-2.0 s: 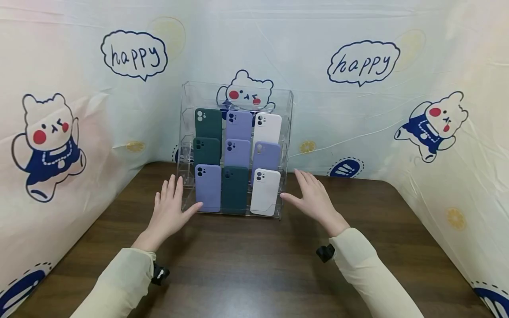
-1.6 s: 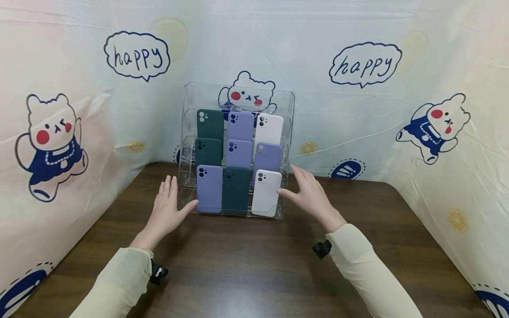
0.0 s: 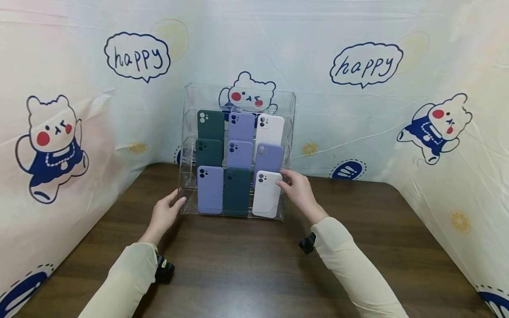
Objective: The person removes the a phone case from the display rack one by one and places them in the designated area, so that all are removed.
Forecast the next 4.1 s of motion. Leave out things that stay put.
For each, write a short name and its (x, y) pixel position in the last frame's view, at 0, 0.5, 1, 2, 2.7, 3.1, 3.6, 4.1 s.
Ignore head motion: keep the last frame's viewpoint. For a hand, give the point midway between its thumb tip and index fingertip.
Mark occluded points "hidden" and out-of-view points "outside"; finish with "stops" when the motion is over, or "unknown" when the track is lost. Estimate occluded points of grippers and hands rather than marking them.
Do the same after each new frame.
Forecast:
white phone case: (266, 194) (267, 194) (267, 195) (275, 177) (302, 188) (309, 202) (305, 214) (301, 218)
right hand: (271, 176) (272, 177) (272, 179) (285, 160) (311, 164) (314, 180) (309, 194) (303, 199)

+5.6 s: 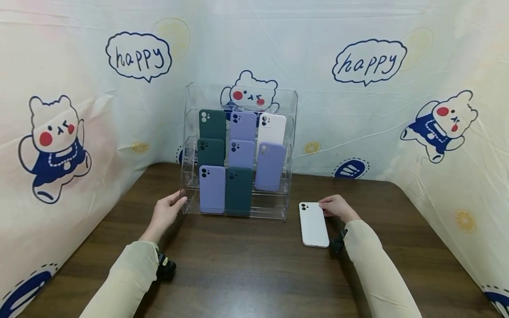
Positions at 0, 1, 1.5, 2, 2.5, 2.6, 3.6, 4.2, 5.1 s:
dark green phone case: (239, 192) (239, 192) (239, 192) (239, 192) (239, 192) (239, 192) (239, 192) (239, 193) (248, 179)
right hand: (311, 206) (313, 205) (313, 182) (296, 163) (265, 164) (262, 165) (241, 174) (242, 176) (254, 163)

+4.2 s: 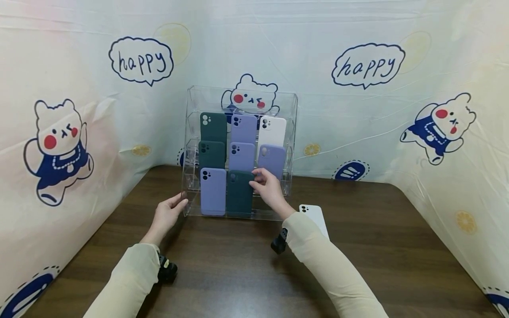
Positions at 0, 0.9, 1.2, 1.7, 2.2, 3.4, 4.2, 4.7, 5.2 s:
dark green phone case: (239, 194) (248, 181) (263, 178) (304, 186) (336, 200) (345, 228) stops
right hand: (242, 178) (255, 165) (270, 161) (311, 163) (345, 178) (342, 210) (341, 214) (341, 215) (340, 201)

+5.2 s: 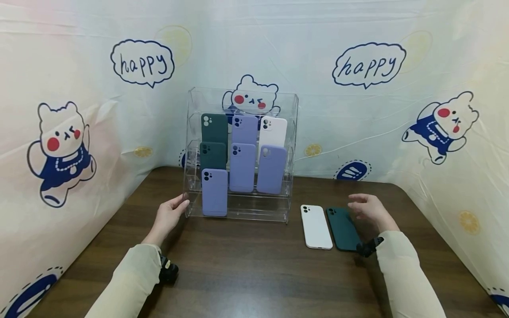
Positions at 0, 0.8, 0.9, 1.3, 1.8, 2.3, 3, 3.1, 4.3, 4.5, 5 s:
purple phone case: (215, 193) (215, 193) (215, 193) (215, 193) (215, 193) (215, 193) (213, 194) (213, 194) (230, 178) (240, 174) (269, 171)
right hand: (342, 201) (306, 167) (297, 166) (265, 166) (233, 172) (219, 178) (215, 181) (215, 181) (236, 166) (247, 162) (280, 157)

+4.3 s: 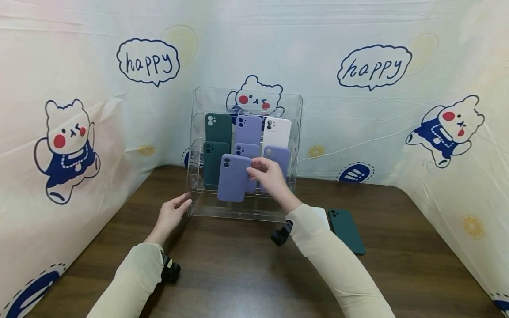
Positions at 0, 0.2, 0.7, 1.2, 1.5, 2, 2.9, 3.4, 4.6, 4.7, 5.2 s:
purple phone case: (234, 178) (243, 174) (274, 172) (318, 168) (342, 173) (369, 199) (380, 231) stops
right hand: (240, 166) (250, 162) (284, 157) (330, 156) (354, 160) (379, 186) (380, 215) (375, 220) (370, 190) (367, 183) (336, 156)

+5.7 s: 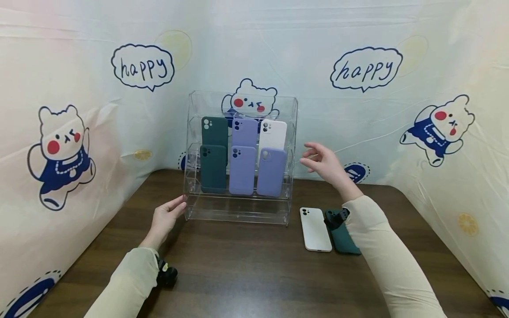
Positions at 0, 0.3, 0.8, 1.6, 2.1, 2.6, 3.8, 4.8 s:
purple phone case: (271, 172) (271, 172) (271, 172) (270, 174) (270, 176) (286, 157) (382, 173) (408, 226)
right hand: (295, 151) (282, 152) (274, 155) (271, 164) (271, 171) (291, 154) (394, 166) (418, 214)

